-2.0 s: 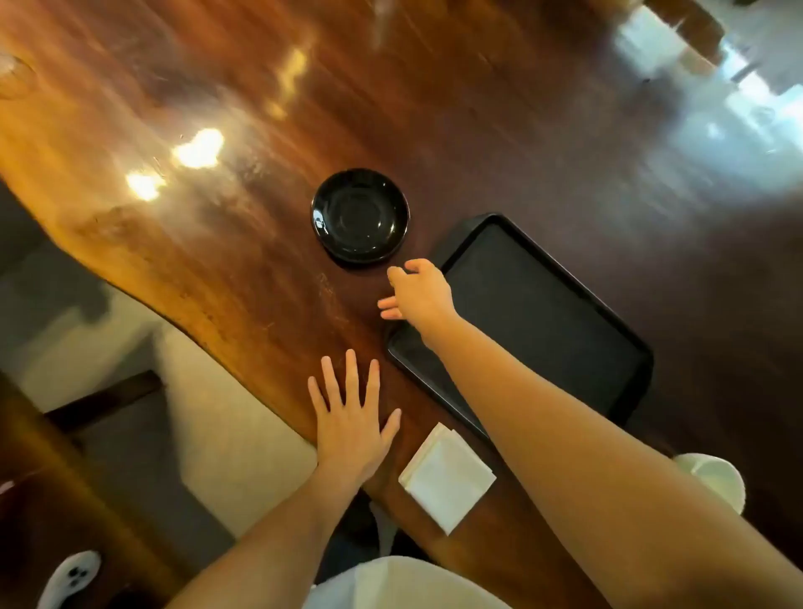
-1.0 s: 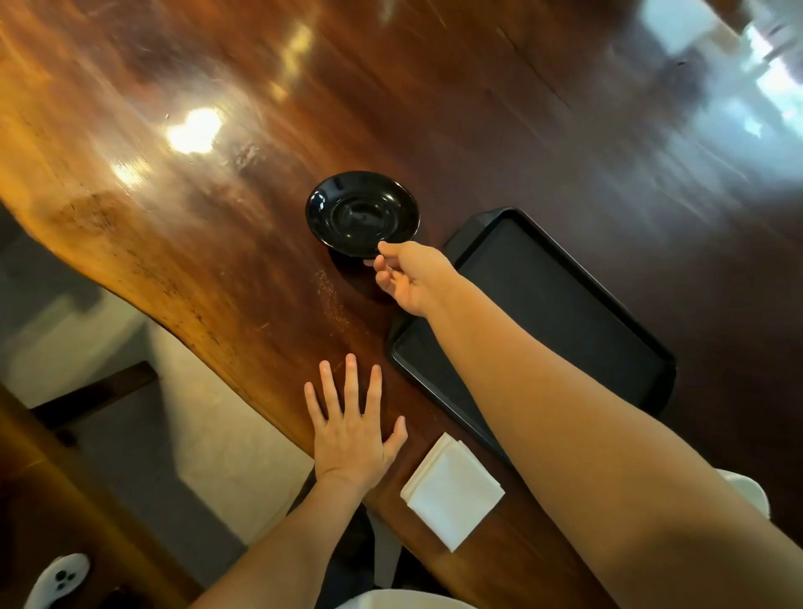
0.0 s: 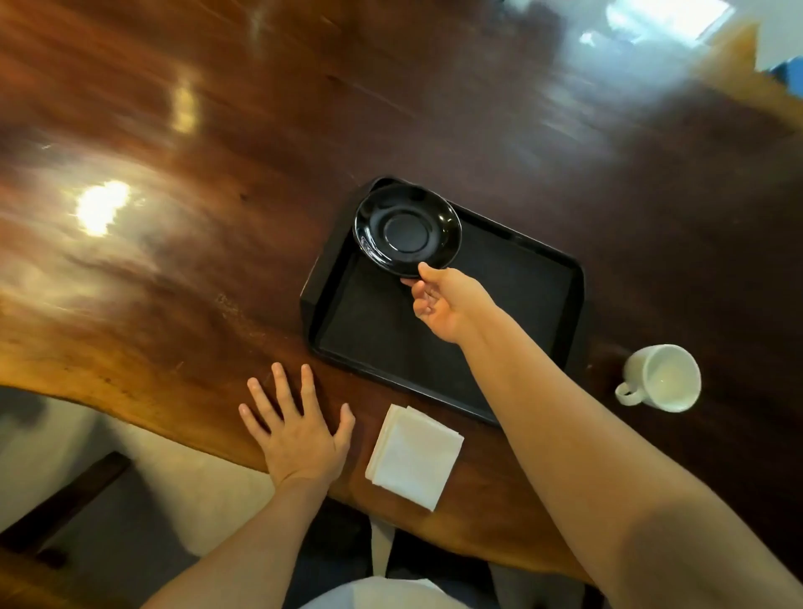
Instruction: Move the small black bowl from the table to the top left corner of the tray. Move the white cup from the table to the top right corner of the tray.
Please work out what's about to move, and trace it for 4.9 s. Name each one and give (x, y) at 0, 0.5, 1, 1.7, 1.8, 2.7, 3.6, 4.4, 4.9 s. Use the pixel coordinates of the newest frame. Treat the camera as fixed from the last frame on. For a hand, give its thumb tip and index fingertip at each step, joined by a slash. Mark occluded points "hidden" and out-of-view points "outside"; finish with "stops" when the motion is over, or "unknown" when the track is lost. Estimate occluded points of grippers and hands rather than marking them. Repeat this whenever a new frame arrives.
white cup: (662, 378) (662, 378) (662, 378) (662, 378) (662, 378) (667, 374) (658, 375) (618, 285) (556, 283)
right hand: (416, 275)/(413, 273) (419, 278)/(419, 281) (412, 278)/(418, 282) (437, 300)/(430, 298) (448, 310)/(443, 304) (628, 382)/(633, 391) (636, 382)/(618, 394) (601, 308)/(590, 314) (544, 303)/(541, 310)

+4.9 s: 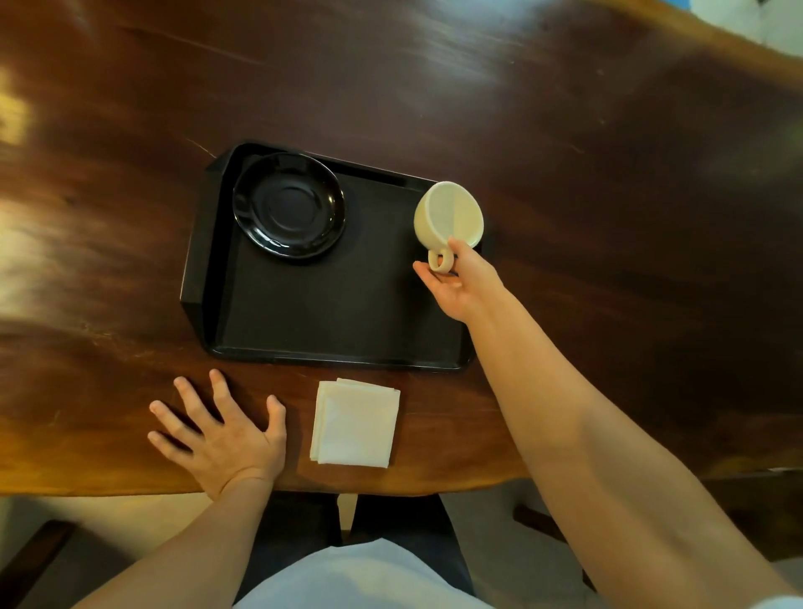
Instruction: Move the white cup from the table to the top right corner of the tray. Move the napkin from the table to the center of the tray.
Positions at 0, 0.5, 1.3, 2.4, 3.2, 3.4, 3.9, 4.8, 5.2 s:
folded white napkin: (355, 423) (355, 423) (355, 423) (341, 434) (350, 322) (360, 313) (356, 302) stops
right hand: (442, 241)/(443, 249) (427, 243)/(429, 254) (412, 319)/(410, 311) (343, 426)/(347, 401) (367, 329)/(358, 295) (376, 319)/(371, 289) (373, 300)/(376, 279) (425, 261)/(428, 266) (435, 256)/(430, 262)

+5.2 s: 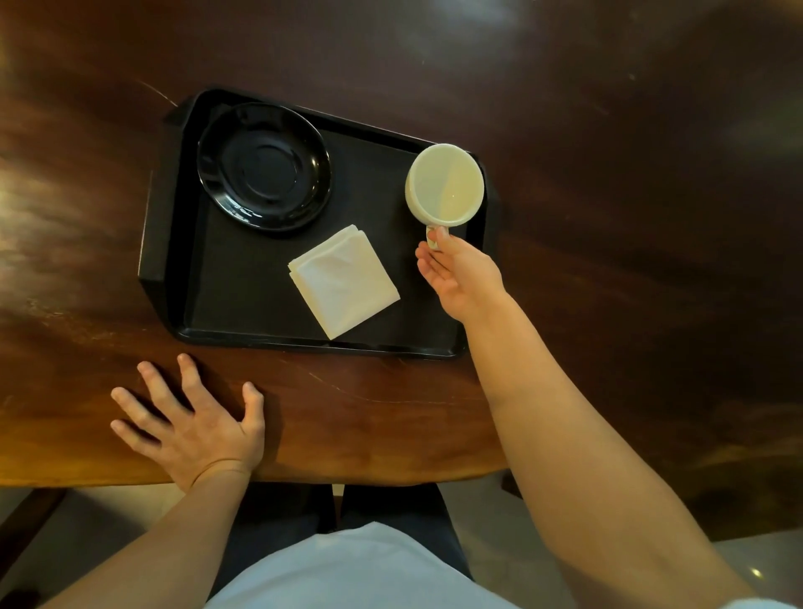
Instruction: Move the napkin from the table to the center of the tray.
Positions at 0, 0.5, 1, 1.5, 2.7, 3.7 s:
white cup: (444, 187) (465, 172) stops
right hand: (433, 233)/(427, 239) (450, 216)/(443, 223) (414, 242)/(412, 248) (284, 222)/(288, 232) (375, 247)/(379, 234) (390, 305)/(394, 324)

